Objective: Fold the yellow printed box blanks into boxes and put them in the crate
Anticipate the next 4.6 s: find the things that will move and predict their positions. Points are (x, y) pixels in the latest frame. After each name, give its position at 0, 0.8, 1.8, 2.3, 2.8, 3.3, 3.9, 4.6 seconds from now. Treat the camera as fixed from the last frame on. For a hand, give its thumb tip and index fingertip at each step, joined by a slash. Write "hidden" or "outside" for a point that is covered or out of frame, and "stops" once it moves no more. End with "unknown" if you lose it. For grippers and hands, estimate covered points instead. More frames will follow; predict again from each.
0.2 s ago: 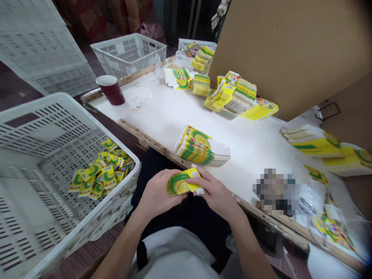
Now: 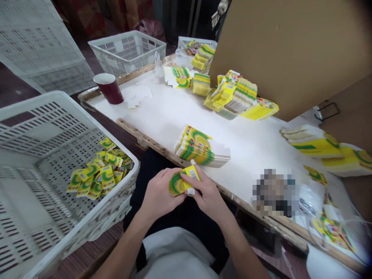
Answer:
yellow printed box blank: (201, 139) (200, 139) (158, 174) (179, 178) (190, 187) (191, 189) (182, 183) (183, 186)
left hand: (183, 191)/(183, 173) (131, 164)/(110, 148) (152, 174)/(162, 166) (171, 177)/(159, 156) (194, 202)/(190, 179) (187, 198)/(193, 182) (181, 191)/(184, 174) (182, 196)/(182, 173)
right hand: (191, 188)/(182, 174) (212, 152)/(209, 140) (163, 198)/(169, 180) (195, 184)/(184, 180) (202, 186)/(212, 161) (193, 185)/(190, 162) (189, 192)/(184, 169) (187, 196)/(180, 183)

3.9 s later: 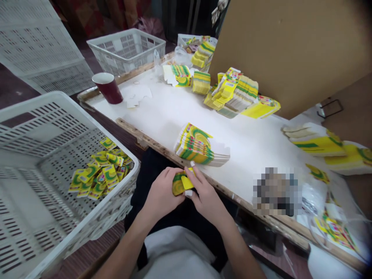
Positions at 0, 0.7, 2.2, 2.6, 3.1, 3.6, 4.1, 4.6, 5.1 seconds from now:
yellow printed box blank: (183, 183) (183, 185) (185, 190) (163, 171) (141, 159) hidden hidden hidden hidden
yellow printed box blank: (201, 136) (201, 136) (201, 136) (201, 136) (200, 136) (158, 169) (164, 170) (183, 185) (189, 179)
left hand: (182, 191)/(184, 174) (183, 195)/(182, 172) (182, 200)/(184, 181) (169, 180)/(163, 162) (150, 165)/(134, 149) (165, 181)/(162, 152) (153, 174)/(165, 159) (173, 178)/(165, 151) (197, 196)/(193, 175)
right hand: (190, 192)/(185, 169) (188, 196)/(180, 183) (185, 198)/(183, 180) (194, 174)/(199, 149) (208, 150)/(206, 140) (174, 182)/(183, 165) (169, 192)/(177, 179) (201, 190)/(194, 191) (200, 188)/(191, 182)

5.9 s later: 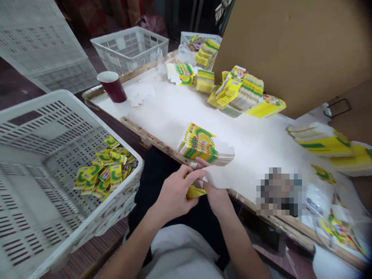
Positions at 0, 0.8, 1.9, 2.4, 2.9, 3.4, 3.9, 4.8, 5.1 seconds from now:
yellow printed box blank: (199, 187) (189, 179) (191, 177) (191, 179) (192, 180) (193, 179) (176, 169) (116, 175) (116, 175)
yellow printed box blank: (206, 135) (206, 135) (206, 135) (206, 135) (206, 135) (206, 135) (206, 135) (162, 170) (152, 171)
left hand: (195, 195)/(204, 175) (191, 189)/(190, 169) (189, 189)/(192, 169) (191, 191)/(193, 171) (191, 190)/(192, 170) (191, 189)/(191, 168) (176, 175)/(169, 157) (166, 173)/(174, 156) (148, 164)/(162, 162)
right hand: (198, 177)/(198, 159) (189, 191)/(180, 174) (196, 187)/(188, 178) (200, 186)/(192, 180) (196, 191)/(196, 165) (195, 187)/(200, 164) (193, 181)/(201, 156) (178, 184)/(185, 168) (161, 204)/(168, 177)

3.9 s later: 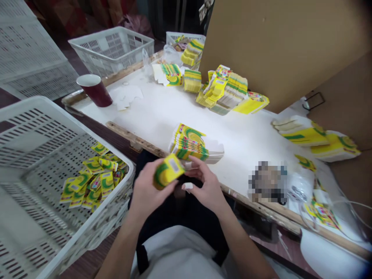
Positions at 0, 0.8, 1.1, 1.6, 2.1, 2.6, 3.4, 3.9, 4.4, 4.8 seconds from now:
yellow printed box blank: (168, 171) (105, 183) stops
yellow printed box blank: (194, 135) (151, 174) (141, 176) (175, 176) (186, 182) (185, 188) (185, 178) (183, 182) stops
left hand: (168, 178)/(160, 160) (156, 177)/(164, 158) (136, 169)/(152, 166) (153, 172)/(149, 160) (192, 197)/(183, 174) (192, 194)/(188, 166) (179, 189)/(179, 169) (186, 192)/(181, 172) (186, 191)/(182, 172) (186, 195)/(181, 174)
right hand: (185, 181)/(191, 156) (170, 186)/(176, 169) (153, 209)/(159, 181) (191, 182)/(183, 179) (198, 175)/(208, 151) (190, 178)/(181, 163) (194, 175)/(200, 153) (193, 196)/(183, 181) (188, 187)/(184, 172) (190, 195)/(184, 186)

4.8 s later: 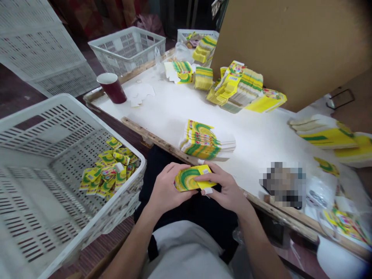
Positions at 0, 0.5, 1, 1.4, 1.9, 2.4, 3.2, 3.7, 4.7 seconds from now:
yellow printed box blank: (194, 178) (195, 171) (96, 156) (113, 172) stops
yellow printed box blank: (202, 129) (202, 129) (202, 129) (202, 131) (155, 164) (162, 173) (186, 183) (194, 178) (190, 173)
left hand: (195, 190)/(191, 169) (198, 183)/(192, 163) (124, 159)/(91, 145) (166, 165)/(161, 152) (149, 156)/(163, 158) (167, 169)/(164, 163) (193, 197)/(186, 162) (195, 192)/(193, 164) (189, 184)/(188, 166)
right hand: (200, 190)/(194, 181) (198, 179)/(201, 158) (219, 143)/(220, 124) (218, 145)/(215, 131) (166, 199)/(170, 173) (166, 202)/(168, 183) (198, 184)/(189, 187) (198, 175)/(193, 157) (201, 179)/(190, 168)

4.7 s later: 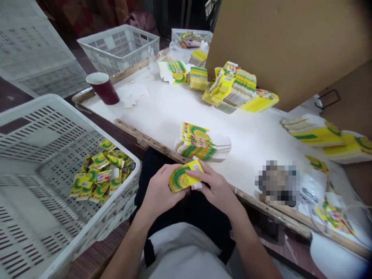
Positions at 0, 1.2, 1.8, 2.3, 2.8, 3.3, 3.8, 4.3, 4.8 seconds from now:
yellow printed box blank: (186, 176) (65, 165) (75, 170) stops
yellow printed box blank: (197, 132) (197, 132) (173, 157) (168, 172) (173, 172) (185, 176) (194, 187) (189, 172) (188, 179)
left hand: (185, 187)/(184, 168) (134, 163)/(97, 148) (174, 176)/(168, 154) unknown
right hand: (197, 181)/(186, 171) (215, 143)/(214, 130) (187, 168)/(193, 153) (174, 191)/(175, 175) (185, 178)/(181, 175) (192, 184)/(181, 181) (190, 179)/(187, 160) (195, 177)/(189, 162) (195, 188)/(187, 178)

